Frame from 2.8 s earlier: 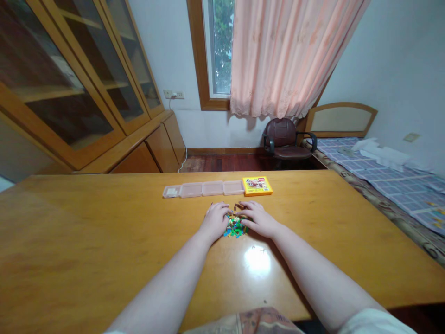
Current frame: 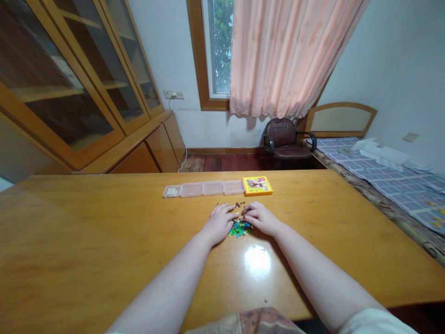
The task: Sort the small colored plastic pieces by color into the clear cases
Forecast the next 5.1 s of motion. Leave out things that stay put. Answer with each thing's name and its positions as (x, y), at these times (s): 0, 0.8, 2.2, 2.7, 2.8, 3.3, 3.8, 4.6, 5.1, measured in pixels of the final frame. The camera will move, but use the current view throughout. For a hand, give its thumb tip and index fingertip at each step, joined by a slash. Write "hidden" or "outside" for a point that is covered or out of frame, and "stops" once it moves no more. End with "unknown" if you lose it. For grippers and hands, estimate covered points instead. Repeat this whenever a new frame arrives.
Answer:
left hand: (230, 221)/(240, 216) (232, 220)/(239, 213) (227, 216)/(233, 214) (232, 222)/(240, 218) (230, 220)/(237, 217) (244, 236)/(253, 227) (243, 236)/(252, 230) (243, 231)/(247, 225) (241, 227)/(245, 222)
right hand: (244, 217)/(242, 222) (244, 216)/(241, 218) (245, 213)/(242, 214) (247, 208)/(245, 210) (248, 209)/(245, 213) (249, 208)/(249, 217) (247, 212)/(251, 221) (248, 218)/(250, 226) (249, 209)/(248, 215)

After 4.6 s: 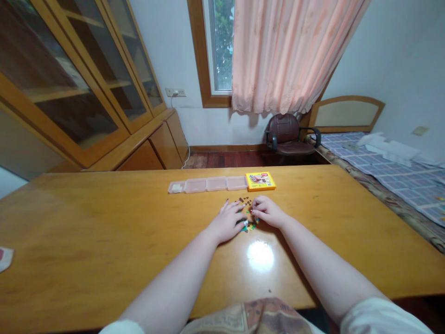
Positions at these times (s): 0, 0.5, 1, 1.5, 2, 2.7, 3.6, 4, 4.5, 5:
pile of small multicolored plastic pieces: (247, 224) (246, 223) (250, 223) (245, 224) (244, 224) (247, 225) (244, 223) (241, 222) (236, 220) (238, 221)
left hand: (247, 225)/(250, 220) (245, 221)/(248, 216) (248, 231)/(257, 224) (246, 223)/(249, 213) (245, 224)/(247, 212) (243, 225)/(251, 221) (240, 220)/(246, 212) (235, 215)/(241, 209) (223, 202)/(227, 196) (230, 207)/(230, 198)
right hand: (251, 212)/(254, 220) (253, 204)/(252, 210) (255, 206)/(259, 218) (252, 214)/(258, 224) (252, 211)/(257, 222) unknown

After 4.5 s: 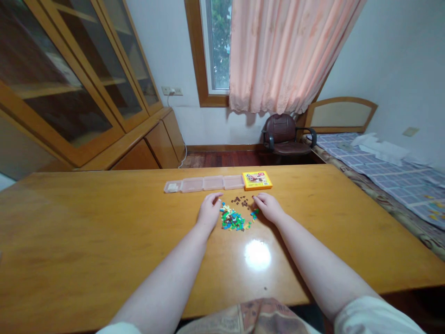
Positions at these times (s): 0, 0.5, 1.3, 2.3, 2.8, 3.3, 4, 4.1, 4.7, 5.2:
pile of small multicolored plastic pieces: (233, 219) (234, 220) (233, 219) (226, 223) (229, 225) (223, 212) (220, 218) (224, 221) stops
left hand: (219, 201)/(223, 195) (226, 206)/(227, 197) (207, 191)/(213, 193) (216, 200)/(219, 196) (229, 211)/(230, 201) (241, 245)/(245, 219) (230, 209)/(221, 198) (225, 208)/(218, 197) (226, 230)/(233, 210) (221, 217)/(225, 204)
right hand: (253, 197)/(255, 208) (258, 198)/(257, 202) (246, 209)/(248, 222) (236, 192)/(234, 205) (233, 208)/(230, 210) (253, 191)/(250, 190) (246, 202)/(243, 200) (243, 209)/(237, 203) (238, 217)/(231, 215) (240, 226)/(229, 220)

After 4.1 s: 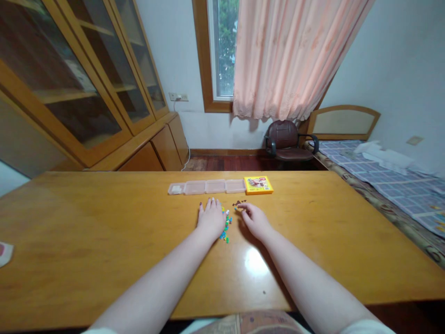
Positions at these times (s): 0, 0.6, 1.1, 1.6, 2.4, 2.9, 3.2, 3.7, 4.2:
left hand: (226, 212)/(219, 200) (227, 233)/(234, 213) (222, 219)/(226, 207) (214, 232)/(221, 230) (213, 230)/(219, 231) (214, 230)/(221, 229) stops
right hand: (244, 212)/(239, 207) (239, 221)/(232, 219) (241, 229)/(230, 223) (240, 229)/(231, 224) (239, 232)/(231, 229) (245, 224)/(239, 223) (247, 221)/(241, 216) (239, 232)/(229, 229) (237, 234)/(228, 229)

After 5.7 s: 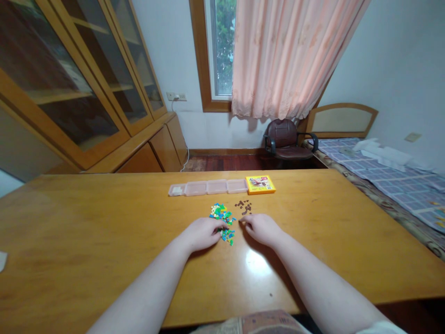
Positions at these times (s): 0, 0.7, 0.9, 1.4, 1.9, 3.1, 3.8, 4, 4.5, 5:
left hand: (219, 234)/(230, 229) (218, 229)/(228, 220) (218, 230)/(229, 220) (219, 229)/(228, 225) (220, 230)/(229, 228) (221, 230)/(231, 222) (226, 237)/(236, 228) (226, 236)/(236, 230) (223, 232)/(233, 225) (220, 231)/(230, 223)
right hand: (247, 224)/(241, 223) (236, 236)/(232, 232) (239, 230)/(234, 227) (241, 225)/(237, 224) (237, 231)/(231, 222) (242, 223)/(238, 221) (244, 227)/(240, 228) (246, 221)/(240, 220) (239, 232)/(233, 223) (241, 226)/(235, 218)

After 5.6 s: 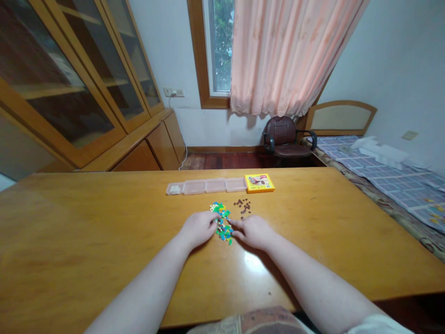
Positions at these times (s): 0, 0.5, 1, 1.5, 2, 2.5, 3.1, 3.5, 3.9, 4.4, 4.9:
left hand: (215, 223)/(222, 221) (212, 225)/(220, 223) (215, 231)/(229, 223) (217, 230)/(229, 225) (218, 232)/(232, 226) (218, 231)/(230, 225) (216, 230)/(224, 229) (215, 229)/(223, 228) (215, 229)/(226, 222) (218, 230)/(228, 220) (216, 226)/(225, 221)
right hand: (232, 233)/(230, 220) (241, 220)/(240, 210) (236, 227)/(233, 219) (236, 229)/(232, 223) (236, 228)/(230, 220) (236, 228)/(234, 229) (238, 223)/(237, 223) (240, 222)/(235, 220) (242, 219)/(238, 216) (239, 224)/(235, 217) (231, 235)/(225, 222)

